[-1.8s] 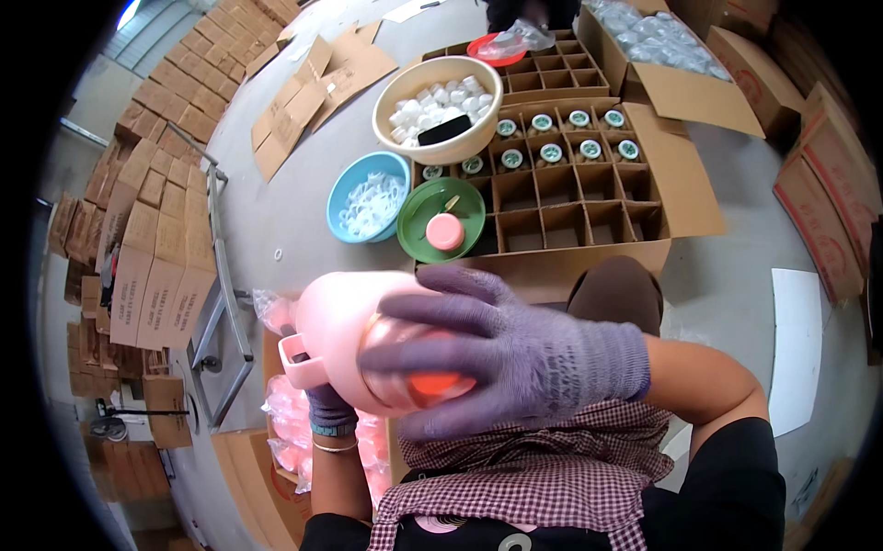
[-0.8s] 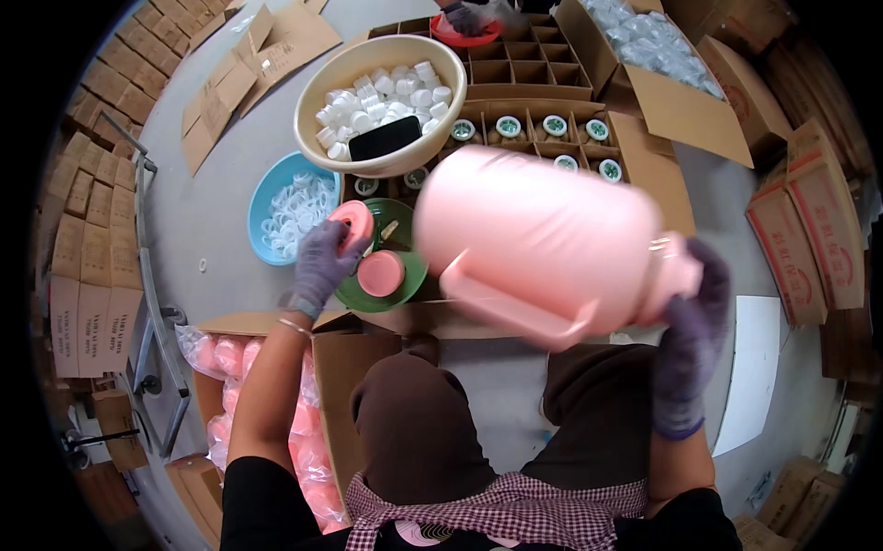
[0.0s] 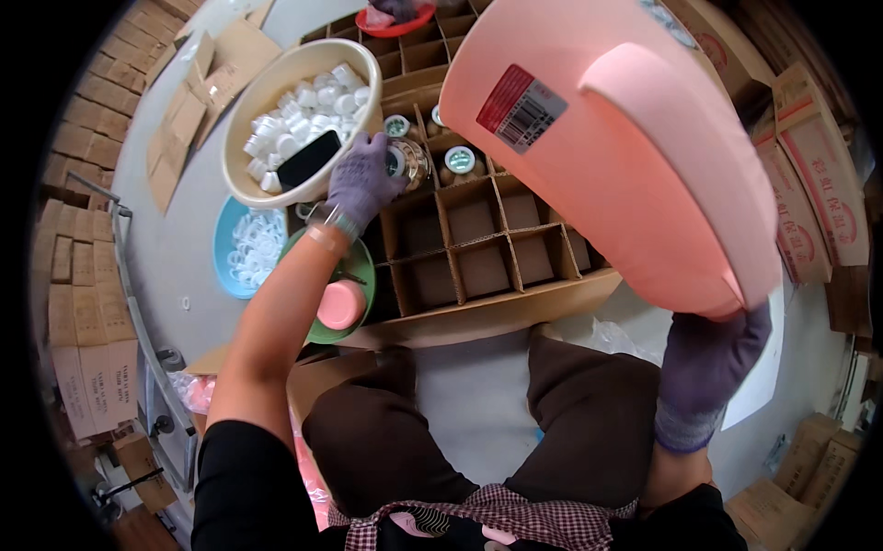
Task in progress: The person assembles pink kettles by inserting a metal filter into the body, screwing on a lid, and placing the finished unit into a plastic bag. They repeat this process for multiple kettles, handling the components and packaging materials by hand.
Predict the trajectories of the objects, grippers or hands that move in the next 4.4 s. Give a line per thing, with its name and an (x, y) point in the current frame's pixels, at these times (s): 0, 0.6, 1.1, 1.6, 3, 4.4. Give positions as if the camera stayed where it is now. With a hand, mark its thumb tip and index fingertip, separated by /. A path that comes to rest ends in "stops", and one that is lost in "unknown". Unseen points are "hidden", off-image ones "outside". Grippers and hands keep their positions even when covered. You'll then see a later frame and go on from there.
pink kettle body: (614, 152) (523, 508) (464, 547) outside (269, 428) outside
silvery glass liner: (404, 164) outside outside outside (263, 432) hidden
left hand: (402, 181)/(388, 145) outside outside/(388, 543) outside/(319, 514) (264, 459)/(253, 447) outside/(221, 536)
right hand: (758, 298)/(746, 243) (670, 506)/(683, 456) (548, 547)/(536, 508) unknown

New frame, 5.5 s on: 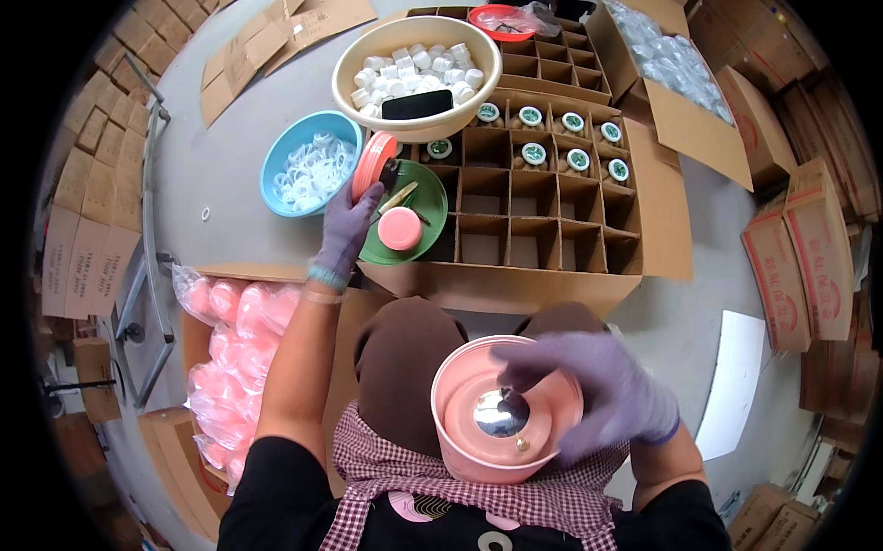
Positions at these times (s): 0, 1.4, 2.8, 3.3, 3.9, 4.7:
pink kettle body: (504, 413) (514, 508) (510, 510) (487, 516) (483, 513) (486, 538)
pink kettle base with black center: (374, 168) (515, 444) (513, 455) (487, 454) (480, 450) outside
left hand: (377, 185)/(375, 177) (471, 498)/(490, 409) (474, 512)/(472, 441) (410, 370)/(463, 394) (398, 332)/(396, 290) (477, 529)/(498, 436)
right hand: (532, 437)/(507, 337) (553, 470)/(515, 417) (549, 390)/(501, 395) (497, 488)/(505, 457) (560, 465)/(538, 423) outside/(478, 509)

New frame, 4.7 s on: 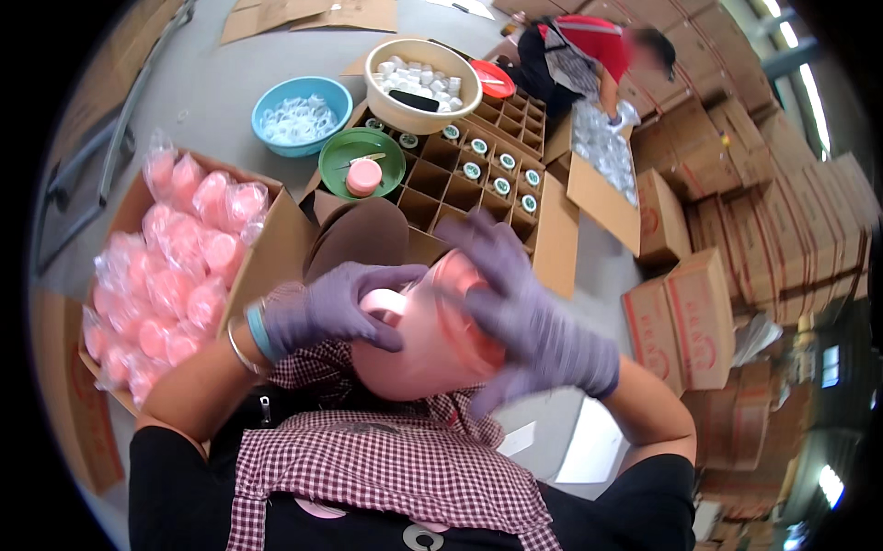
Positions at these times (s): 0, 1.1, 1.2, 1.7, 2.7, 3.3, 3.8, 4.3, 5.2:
pink kettle body: (421, 337) (409, 329) (383, 347) (396, 310) hidden hidden (436, 290) (433, 336) (356, 304)
pink kettle base with black center: (476, 310) (464, 298) (464, 291) (461, 267) (456, 243) (451, 240) (477, 262) (500, 296) (354, 290)
left hand: (404, 351)/(429, 280) (407, 330)/(423, 281) (383, 336)/(424, 290) (399, 270)/(407, 255) (494, 281)/(514, 257) (498, 287)/(520, 268) (480, 203)/(486, 218) (425, 308)/(419, 250) (302, 306)/(315, 292)
right hand: (453, 357)/(440, 255) (447, 340)/(442, 240) (455, 416)/(397, 301) (498, 263)/(449, 215) (391, 328)/(345, 240) (426, 308)/(401, 265) (483, 321)/(480, 286) (518, 350)/(506, 330) (376, 183)/(366, 174)

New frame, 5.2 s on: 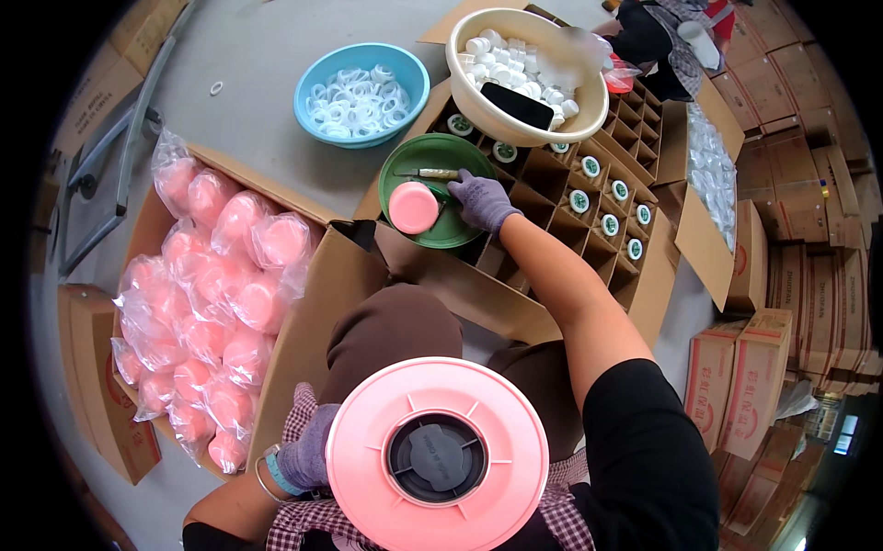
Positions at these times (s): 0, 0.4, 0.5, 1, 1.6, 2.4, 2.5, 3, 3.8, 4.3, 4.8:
pink kettle body: (439, 475) (441, 461) (441, 457) (461, 483) (456, 501) (438, 434) (349, 372) (254, 213) (488, 342) (481, 321) (494, 333)
pink kettle base with black center: (436, 456) (441, 419) (445, 403) (519, 487) (533, 549) (409, 362) (249, 300) (150, 264) (358, 310) (360, 293) (453, 274)
pink cup lid: (413, 208) (413, 208) (413, 208) (413, 208) (413, 208) (413, 208) (413, 208) (449, 201) (567, 483) (578, 470) (532, 461)
green-handled tool: (444, 193) (514, 169) (583, 189) (696, 507) outside (475, 193) hidden hidden hidden hidden hidden
left hand: (372, 466)/(385, 426) (390, 465)/(394, 398) (391, 459)/(395, 386) (450, 504)/(480, 452) (487, 550)/(540, 486) (322, 436)/(357, 412) (284, 420)/(301, 387) (208, 313)/(248, 291) outside/(404, 480) (384, 473)/(427, 433) (446, 482)/(448, 416)
right hand: (466, 206)/(453, 190) (532, 196)/(538, 190) (579, 230)/(584, 220) (634, 538)/(656, 498) outside (469, 204)/(490, 194) (433, 199)/(457, 168) (452, 220)/(452, 174) (566, 444)/(522, 377) (614, 460)/(539, 430) (584, 430)/(543, 412)

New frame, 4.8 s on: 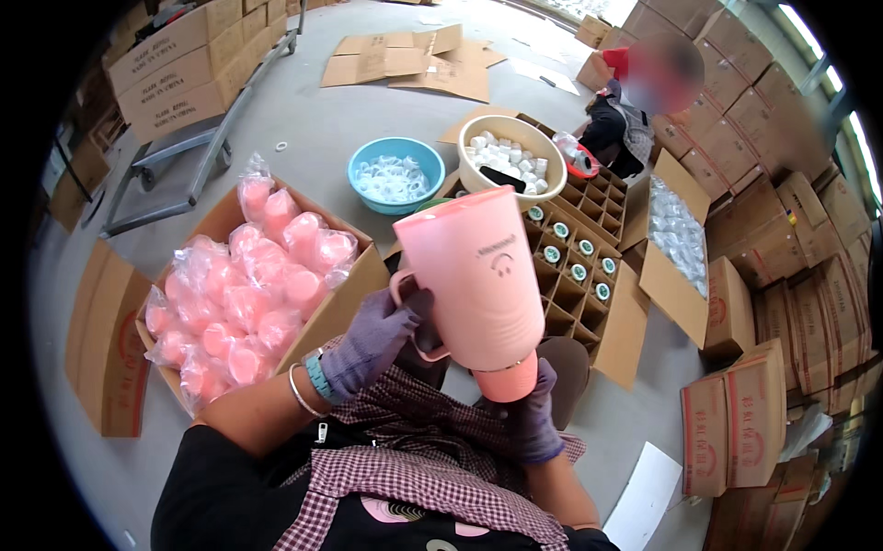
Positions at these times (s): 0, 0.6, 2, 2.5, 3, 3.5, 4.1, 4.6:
pink kettle body: (476, 287) (526, 391) (465, 396) (465, 396) (465, 396) (453, 403) (457, 358) (264, 265)
pink kettle base with black center: (453, 204) (564, 346) hidden hidden hidden hidden hidden hidden
pink cup lid: (506, 376) (434, 412) (463, 301) (463, 301) (463, 301) (536, 330) (536, 346) hidden
clear plastic bag: hidden hidden (383, 115) (469, 187) (365, 316) (479, 359) (465, 327) (274, 279)
left hand: (439, 304)/(444, 287) (340, 277)/(345, 257) (420, 19)/(449, 11) (485, 226)/(488, 166) (352, 389)/(360, 381) (374, 406)/(395, 399) (464, 420)/(461, 353) (232, 275)/(240, 266)
right hand: (547, 357)/(515, 354) (560, 377)/(578, 355) (484, 286)/(506, 232) (495, 200)/(497, 189) (479, 312)/(465, 296) (520, 444)/(510, 438) (302, 427)/(298, 417) (359, 431)/(348, 420)

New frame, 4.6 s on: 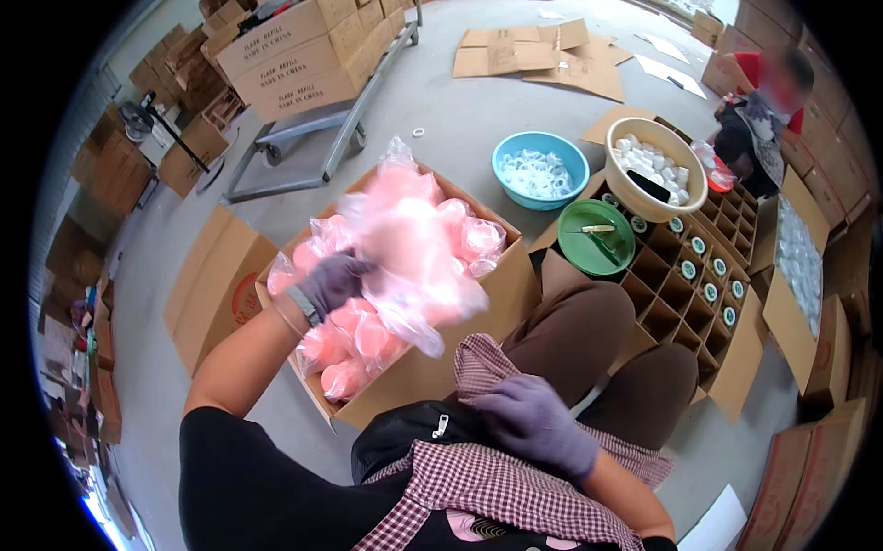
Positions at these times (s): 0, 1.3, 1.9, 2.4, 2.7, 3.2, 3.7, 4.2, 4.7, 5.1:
pink kettle body: hidden hidden (326, 162) (575, 366) (551, 328) (463, 251) (523, 237) (597, 337) (692, 348) (708, 357)
pink cup lid: hidden (322, 239) (285, 145) (639, 413) (621, 386) (602, 238) (586, 222) stops
pink kettle base with black center: hidden hidden hidden hidden hidden hidden hidden (658, 230) (653, 241) (688, 233)
left hand: (376, 254)/(383, 246) (336, 235)/(315, 221) (307, 165)/(290, 125) (550, 378)/(583, 288) (469, 264)/(486, 277) (437, 260)/(439, 244) (451, 221)/(453, 202) (572, 222)/(573, 201) (618, 261)/(621, 240) (677, 280)/(679, 262)

